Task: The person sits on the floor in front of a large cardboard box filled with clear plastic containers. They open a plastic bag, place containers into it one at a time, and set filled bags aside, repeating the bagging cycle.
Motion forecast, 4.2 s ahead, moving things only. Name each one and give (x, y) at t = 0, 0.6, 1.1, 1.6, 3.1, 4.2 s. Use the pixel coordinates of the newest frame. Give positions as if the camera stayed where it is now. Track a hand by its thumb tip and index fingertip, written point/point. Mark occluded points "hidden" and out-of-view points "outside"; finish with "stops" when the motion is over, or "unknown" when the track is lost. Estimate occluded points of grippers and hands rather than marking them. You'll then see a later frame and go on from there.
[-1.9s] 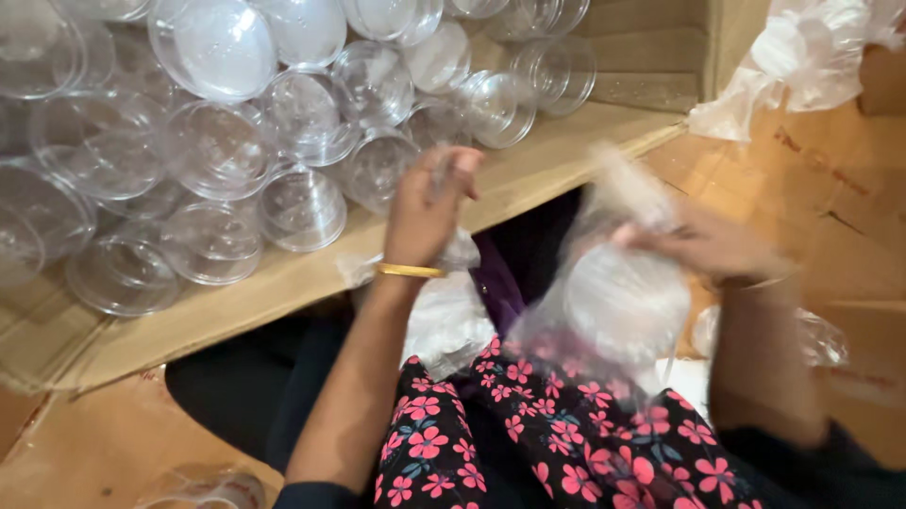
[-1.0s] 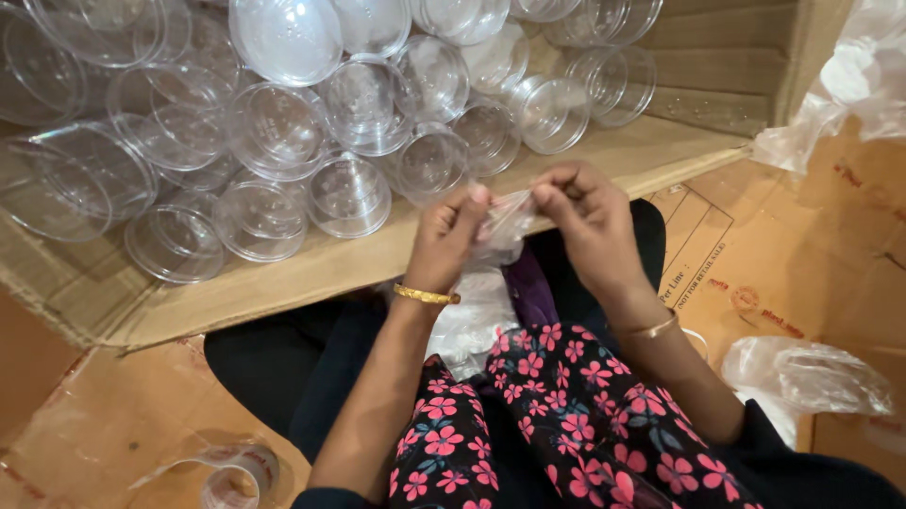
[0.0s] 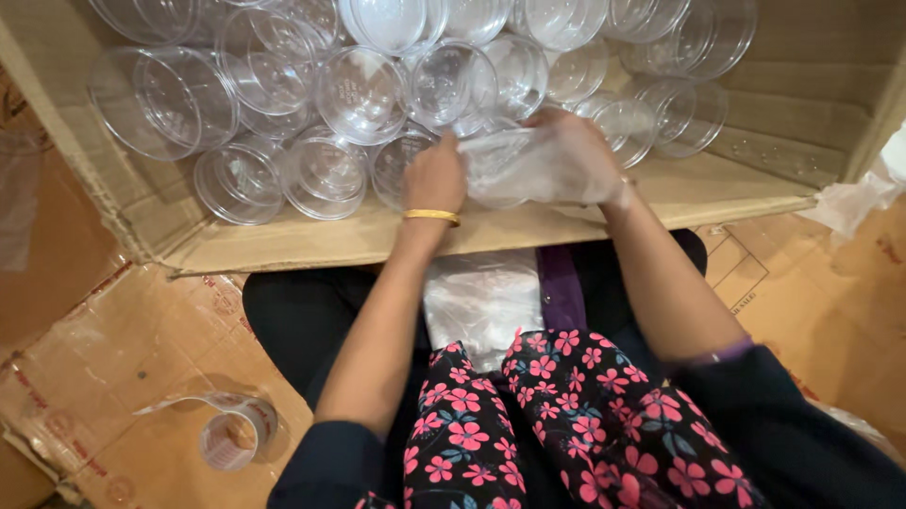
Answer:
thin plastic bag: (535, 164) (515, 289) (712, 287) hidden hidden hidden
clear round plastic container: (493, 167) (533, 277) (742, 306) hidden hidden hidden
thin plastic bag: hidden hidden hidden hidden (383, 246) (455, 192)
left hand: (465, 152)/(457, 144) (478, 221)/(485, 216) (553, 196)/(549, 186) (218, 212)/(231, 208) (355, 200)/(360, 173) (460, 126)/(465, 103)
right hand: (552, 141)/(541, 115) (590, 211)/(576, 209) (777, 251)/(776, 258) unknown

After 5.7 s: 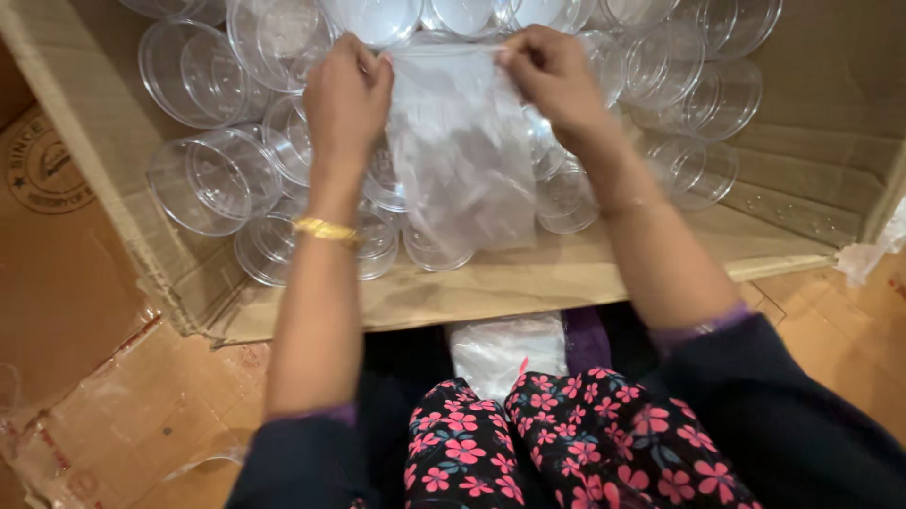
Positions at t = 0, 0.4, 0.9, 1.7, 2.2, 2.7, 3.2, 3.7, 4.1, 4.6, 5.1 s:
thin plastic bag: (460, 148) (494, 158) (507, 201) (591, 294) (587, 305) (688, 341) (726, 361) outside hidden hidden hidden
clear round plastic container: hidden hidden (506, 138) (594, 276) (594, 295) (692, 355) (730, 386) outside hidden hidden hidden
bunch of white plastic bags: hidden hidden hidden hidden hidden hidden hidden hidden hidden (570, 319) (575, 228)
left hand: (393, 65)/(375, 81) (434, 85)/(431, 71) (464, 175)/(470, 174) (534, 251)/(534, 250) (552, 256)/(542, 254) (657, 242)/(655, 237) (727, 209)/(733, 195) (511, 340)/(507, 327) (548, 275)/(550, 261) (552, 327)/(569, 306) (390, 240)/(474, 276)
right hand: (509, 70)/(513, 75) (549, 78)/(543, 70) (532, 173)/(530, 170) (653, 265)/(645, 250) (646, 273)/(639, 270) (754, 279)/(747, 268) (745, 331)/(733, 316) outside (845, 223)/(842, 209) (582, 338)/(573, 291) (647, 246)/(634, 224)

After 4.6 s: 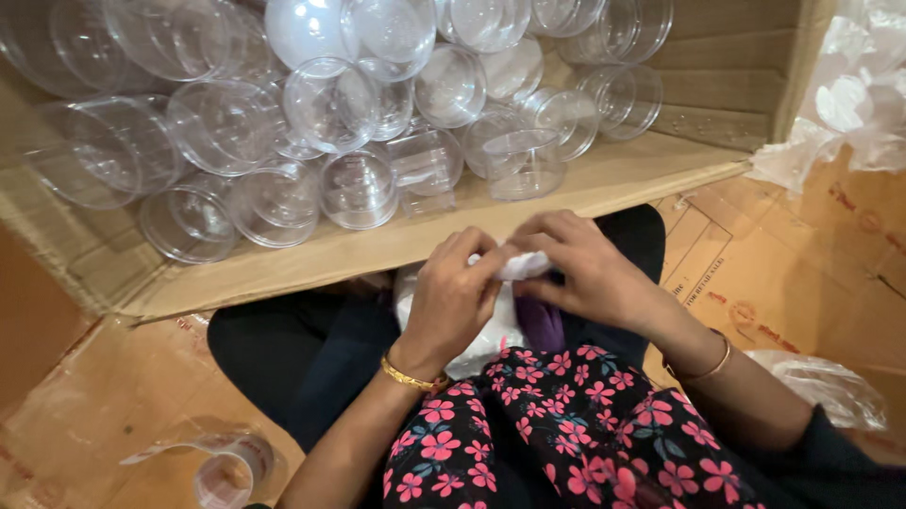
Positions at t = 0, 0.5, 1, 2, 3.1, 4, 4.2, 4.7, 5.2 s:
bunch of white plastic bags: (518, 266) (486, 160) (422, 272) (437, 244) (448, 283) (442, 309) (448, 299) (453, 262) (531, 244)
thin plastic bag: hidden hidden hidden hidden (534, 219) (563, 278) (540, 253) (625, 297) hidden
clear round plastic container: (524, 164) (524, 164) (524, 164) (524, 164) (524, 164) (556, 240) (562, 245) (649, 323) hidden
left hand: (501, 276)/(513, 252) (315, 202)/(414, 233) (395, 215)/(399, 200) (417, 173)/(423, 165) (468, 174)/(459, 189) (492, 224)/(481, 219) (499, 210)/(482, 205) (601, 174)/(596, 157) (572, 141)/(552, 148)
right hand: (534, 284)/(518, 238) (561, 169)/(539, 145) (453, 394)/(424, 366) (462, 186)/(463, 180) (636, 169)/(614, 158) (595, 221)/(591, 215) (579, 227)/(587, 213) (692, 261)/(663, 263) (882, 70)/(861, 43)

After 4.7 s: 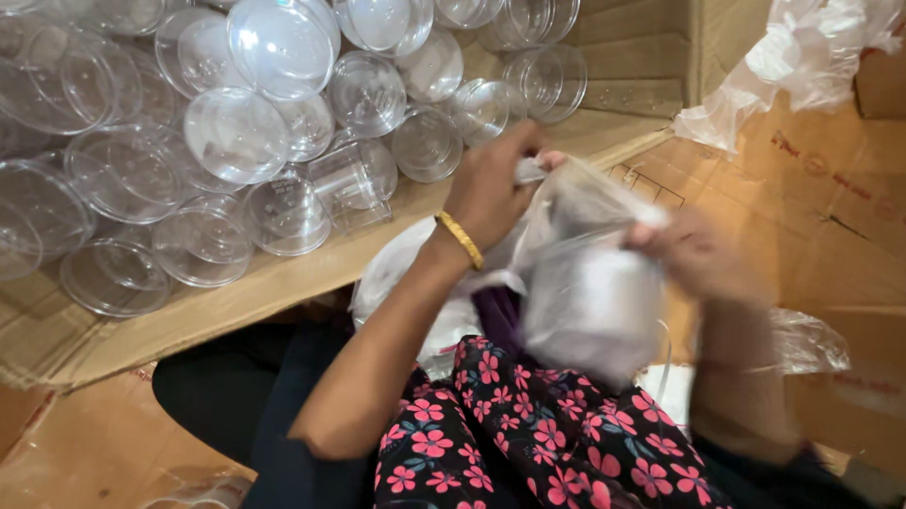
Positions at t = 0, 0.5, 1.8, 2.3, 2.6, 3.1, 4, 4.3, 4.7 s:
bunch of white plastic bags: (411, 269) (486, 238) (425, 276) (412, 303) (419, 299) (367, 296) (315, 204) (319, 210) (258, 247)
thin plastic bag: hidden hidden (416, 206) (439, 232) (436, 247) (414, 231) (324, 99) (333, 127) (385, 223)
clear round plastic container: (236, 136) (236, 136) (236, 136) (236, 136) (236, 136) (236, 136) (236, 136) (302, 123) (366, 247)
left hand: (542, 158)/(534, 142) (507, 129)/(491, 139) (413, 218)/(404, 209) (384, 206)/(380, 216) (360, 207)/(381, 232) (325, 224)/(323, 240) (248, 59)/(256, 46) (268, 124)/(261, 112) (339, 86)/(327, 85)
right hand: (647, 229)/(622, 235) (791, 16)/outside (472, 168)/(439, 146) (448, 198)/(427, 174) (443, 208)/(438, 215) (511, 113)/(495, 156) (383, 42)/(365, 22) (349, 90)/(350, 77) (391, 132)/(382, 151)

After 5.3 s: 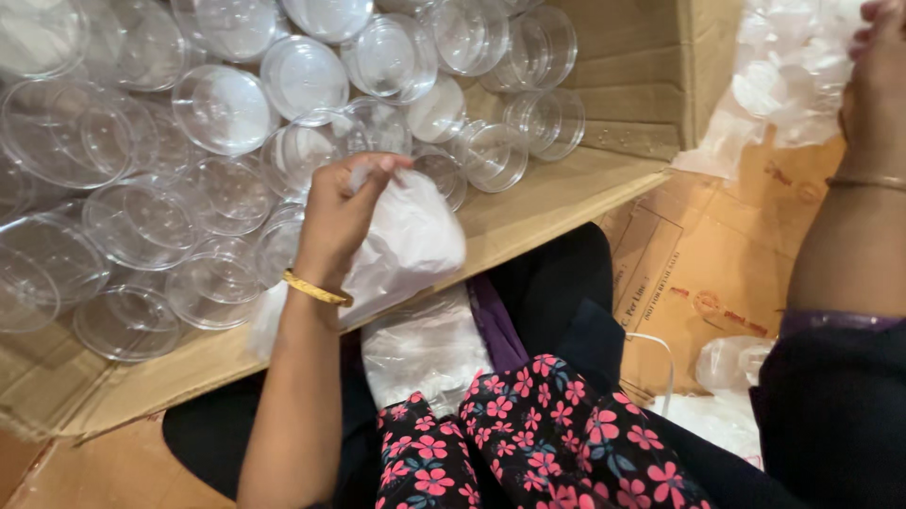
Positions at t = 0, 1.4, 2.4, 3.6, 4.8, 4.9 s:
bunch of white plastic bags: (389, 247) (337, 250) (362, 239) (365, 253) (411, 261) (398, 278)
thin plastic bag: hidden (400, 209) (410, 102) hidden hidden hidden
thin plastic bag: hidden hidden hidden hidden (450, 190) (453, 244)
left hand: (395, 164)/(408, 168) (326, 143)/(311, 162) (350, 115)/(342, 111) (395, 168)/(383, 146) (425, 169)/(426, 196) (406, 191)/(410, 207)
right hand: outside (470, 82)/(459, 83) (412, 89)/(407, 89) unknown

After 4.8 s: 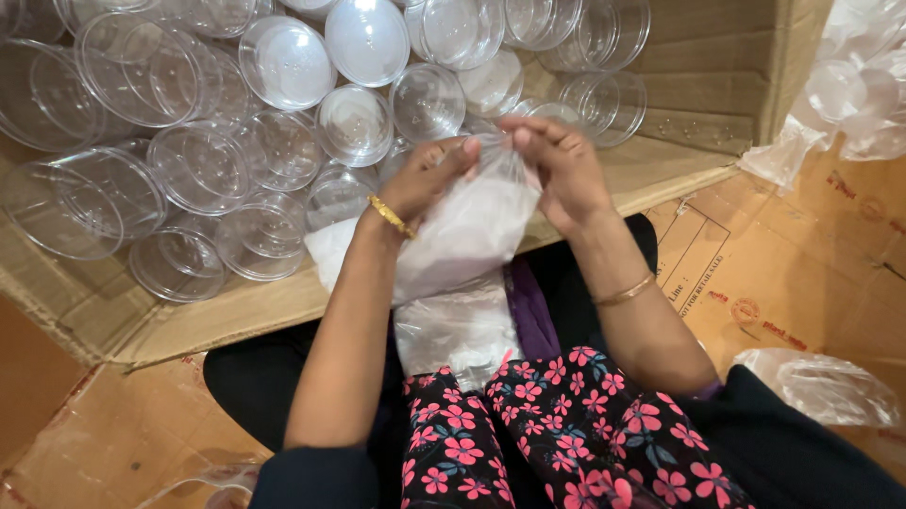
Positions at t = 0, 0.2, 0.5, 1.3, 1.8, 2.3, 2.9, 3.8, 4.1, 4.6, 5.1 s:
bunch of white plastic bags: (446, 238) (434, 252) (407, 260) (413, 231) (467, 199) (466, 213) (457, 226) (424, 210) (421, 222) (424, 221) (436, 235)
thin plastic bag: (493, 170) (490, 224) (512, 240) (448, 112) (716, 213) hidden hidden hidden hidden hidden hidden
clear round plastic container: hidden hidden hidden (461, 131) (737, 245) hidden hidden hidden hidden hidden hidden
thin plastic bag: hidden hidden hidden hidden hidden hidden (494, 177) (530, 146) (549, 172) (469, 174) (478, 168)
left hand: (471, 146)/(468, 174) (452, 165)/(452, 182) (455, 168)/(435, 177) (418, 118)/(404, 101) (507, 102)/(502, 103) (513, 111)/(506, 105) (486, 125)/(492, 117) (504, 128)/(498, 116) (522, 153)/(516, 154) (455, 151)/(453, 132) (461, 164)/(456, 153)
right hand: (519, 142)/(509, 144) (550, 172)/(530, 191) (603, 141)/(586, 146) (477, 95)/(483, 94) (724, 151)/(714, 167) unknown

